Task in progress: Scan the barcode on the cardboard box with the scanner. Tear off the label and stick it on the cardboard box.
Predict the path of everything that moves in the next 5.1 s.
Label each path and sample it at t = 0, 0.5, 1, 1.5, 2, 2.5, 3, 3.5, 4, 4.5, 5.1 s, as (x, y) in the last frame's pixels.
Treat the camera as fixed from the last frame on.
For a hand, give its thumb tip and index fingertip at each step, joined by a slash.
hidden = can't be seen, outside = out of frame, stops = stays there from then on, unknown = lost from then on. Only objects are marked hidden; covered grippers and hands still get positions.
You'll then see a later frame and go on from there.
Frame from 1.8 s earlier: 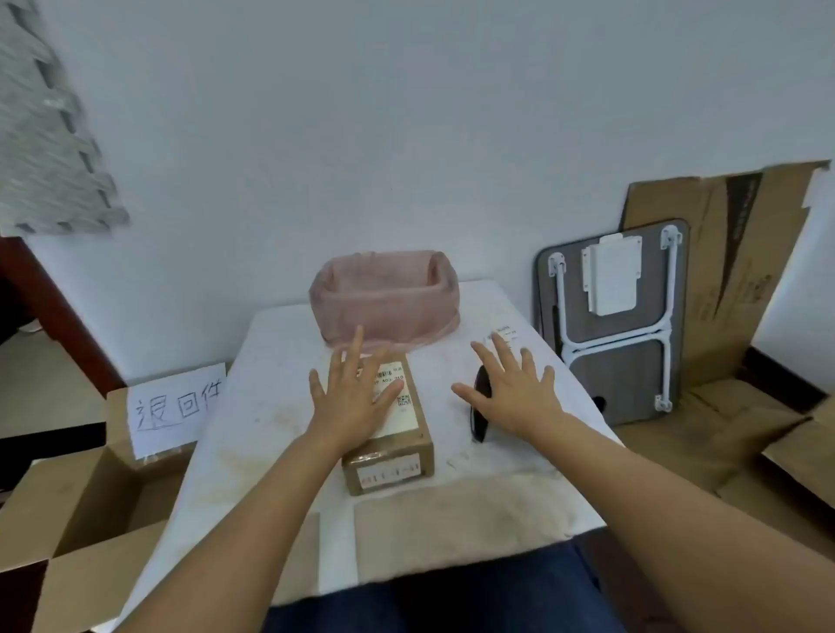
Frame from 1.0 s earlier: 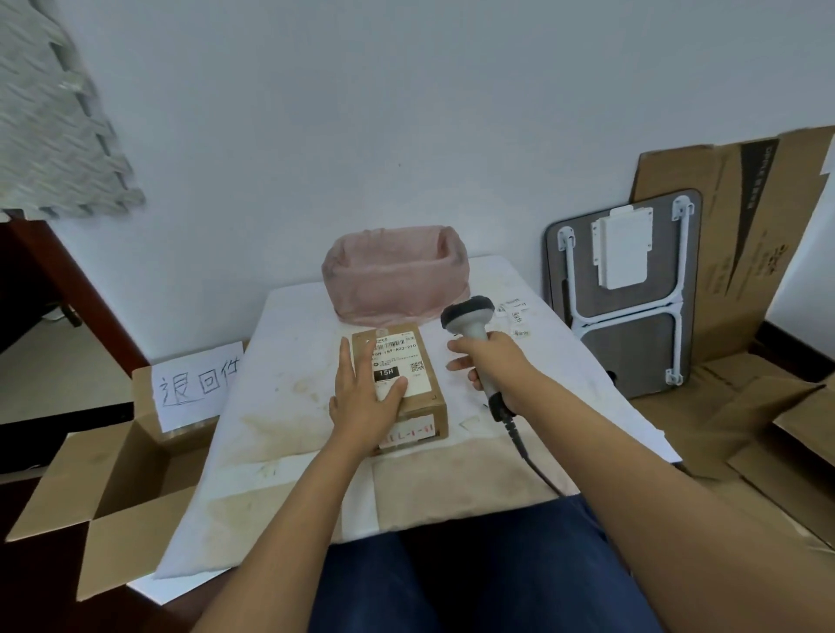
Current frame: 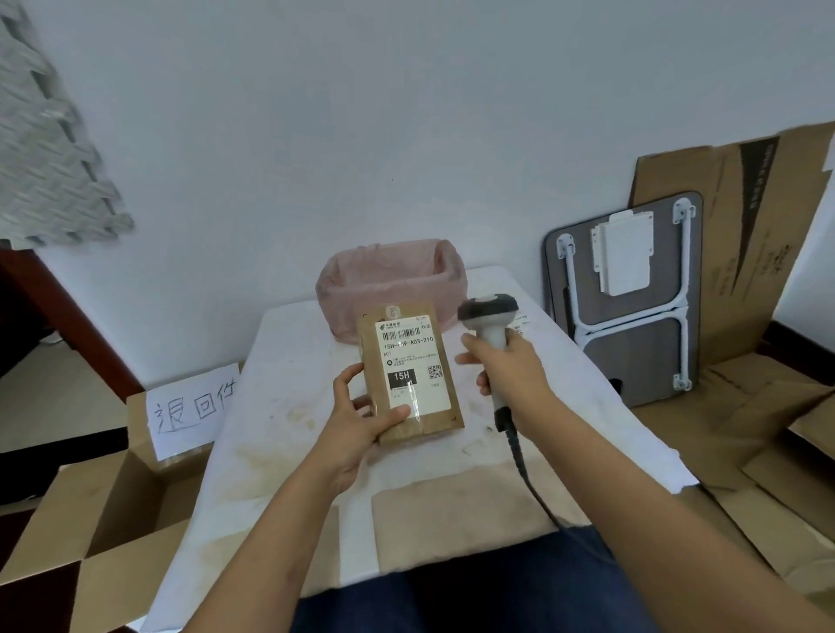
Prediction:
small cardboard box with shipping label: (410, 372) (423, 349) (415, 350) (414, 348) (414, 348) (414, 349) (423, 348) (425, 347) (426, 362) (420, 392) (424, 391)
gray and black barcode scanner: (494, 350) (496, 333) (470, 395) (467, 394) (467, 395) (468, 393) (529, 376) (537, 405) stops
left hand: (410, 413)/(370, 366) (430, 394)/(382, 339) (428, 395)/(380, 341) (426, 393)/(379, 341) (427, 392)/(379, 339) (428, 390)/(380, 340) (427, 390)/(378, 340) (427, 392)/(379, 341) (429, 390)/(387, 351) (419, 400)/(394, 391) (409, 359)/(392, 327)
right hand: (468, 333)/(473, 337) (463, 319)/(463, 331) (439, 394)/(448, 406) (441, 397)/(446, 408) (440, 396)/(451, 409) (439, 395)/(456, 416) (507, 385)/(519, 366) (522, 418)/(521, 396) (498, 390)/(521, 368) (516, 359)/(516, 353) (529, 343)/(537, 333)

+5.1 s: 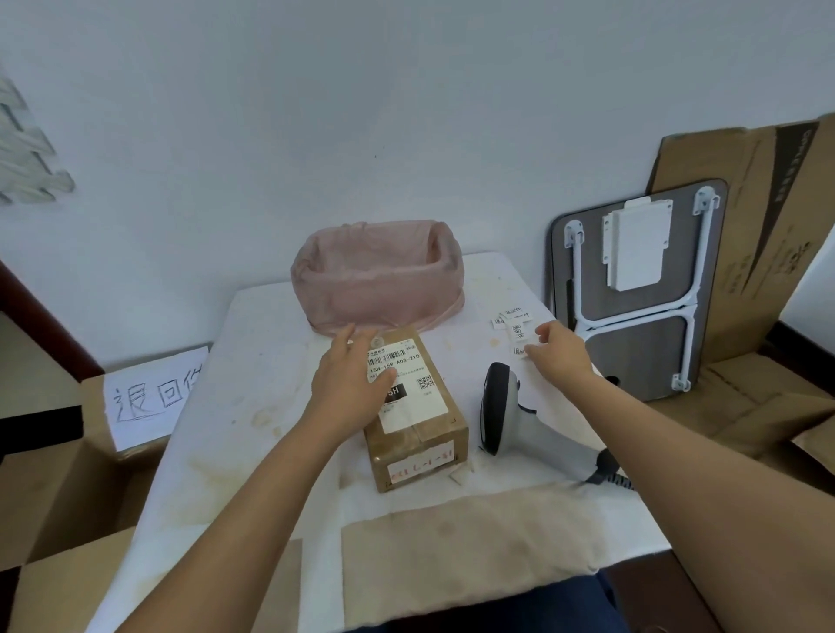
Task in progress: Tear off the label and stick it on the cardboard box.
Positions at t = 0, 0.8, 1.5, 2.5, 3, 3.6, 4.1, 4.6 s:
small white handwritten sticker: (522, 350) (500, 318) (421, 373) (430, 389) (436, 397) (434, 397) (438, 394) (439, 390)
left hand: (392, 366)/(374, 326) (429, 338)/(432, 304) (409, 366)/(415, 359) (419, 398)/(427, 389) (428, 400)/(433, 390) (427, 396)/(436, 400) (435, 402)/(444, 398) (439, 404)/(447, 403)
right hand: (530, 347)/(539, 335) (510, 319)/(503, 319) (450, 370)/(436, 368) (438, 398)/(428, 402) (448, 399)/(429, 403) (443, 402)/(440, 402) (441, 400)/(444, 401) (448, 395)/(446, 400)

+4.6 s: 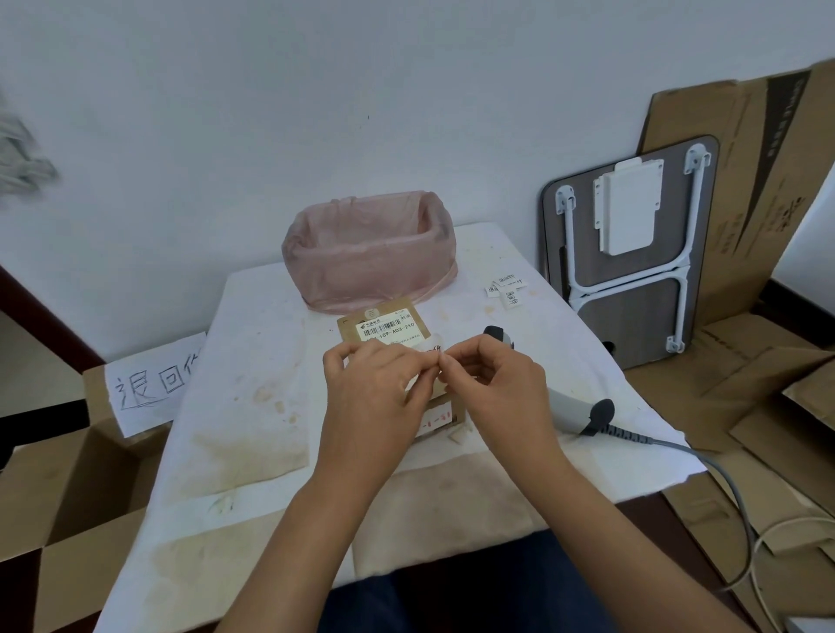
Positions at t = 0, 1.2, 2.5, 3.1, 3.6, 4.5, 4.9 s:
small white handwritten sticker: (433, 348) (445, 360) (423, 350) (325, 292) (305, 275) (341, 271) (387, 314)
white sticker backing paper: hidden hidden (430, 351) (388, 257) (378, 229) hidden hidden
left hand: (434, 364)/(442, 363) (439, 364)/(446, 363) (413, 349)/(422, 358) (323, 295)/(328, 305) (302, 271)/(309, 284) (337, 273)/(343, 284) (378, 307)/(381, 319)
right hand: (443, 356)/(441, 361) (444, 367)/(448, 376) (436, 359)/(430, 357) (402, 264)/(398, 265) (394, 216)/(395, 229) (384, 209)/(384, 221) (389, 290)/(394, 293)

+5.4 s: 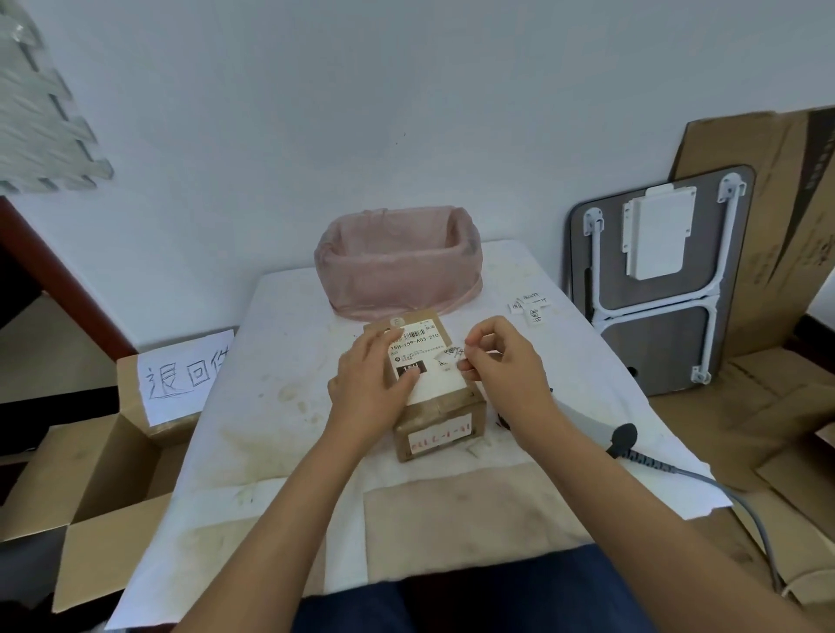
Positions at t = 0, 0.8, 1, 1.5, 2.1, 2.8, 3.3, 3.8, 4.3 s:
small cardboard box with shipping label: (425, 384) (430, 414) stops
small white handwritten sticker: (450, 356) (422, 376) (427, 381) stops
left hand: (416, 365)/(402, 328) (406, 371)/(406, 365) (422, 368)/(415, 377) (415, 364)/(413, 377) (415, 365)/(413, 376) (414, 372)/(417, 368) (407, 376)/(411, 365) (399, 390)/(421, 387) (391, 398)/(419, 392)
right hand: (474, 346)/(468, 345) (442, 373)/(431, 365) (442, 375)/(429, 367) (438, 372)/(429, 365) (434, 378)/(432, 364) (436, 379)/(426, 369) (438, 377)/(412, 363) (439, 380)/(434, 363) (443, 379)/(439, 370)

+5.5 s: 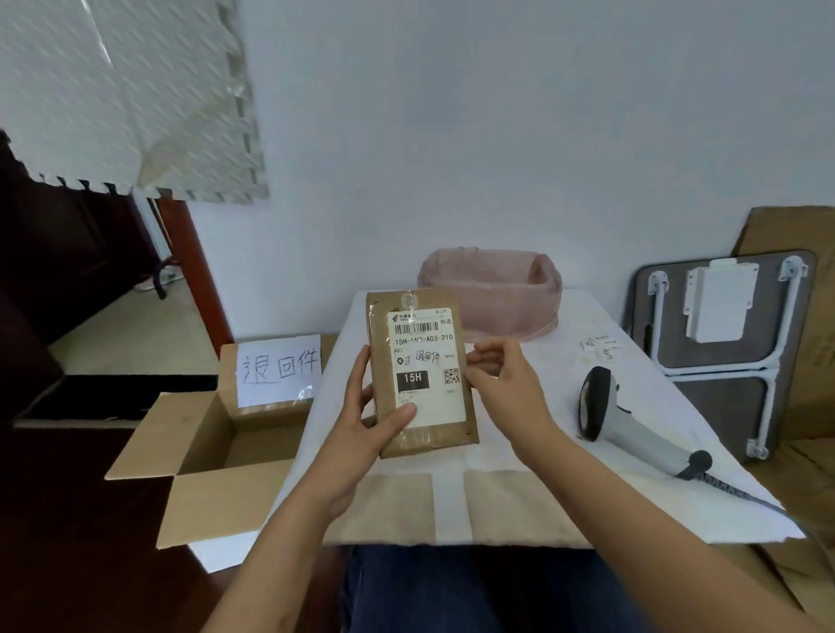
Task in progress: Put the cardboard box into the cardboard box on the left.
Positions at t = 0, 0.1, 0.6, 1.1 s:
small cardboard box with shipping label: (420, 372) (394, 367) (237, 392) (292, 434)
small white handwritten sticker: (428, 356) (399, 352) (256, 377) (303, 420)
left hand: (413, 406)/(367, 344) (390, 402)/(343, 345) (248, 400)/(214, 371) (289, 437)/(272, 432)
right hand: (467, 368)/(475, 350) (439, 357)/(445, 341) (374, 360)/(366, 349) (360, 368)/(351, 358)

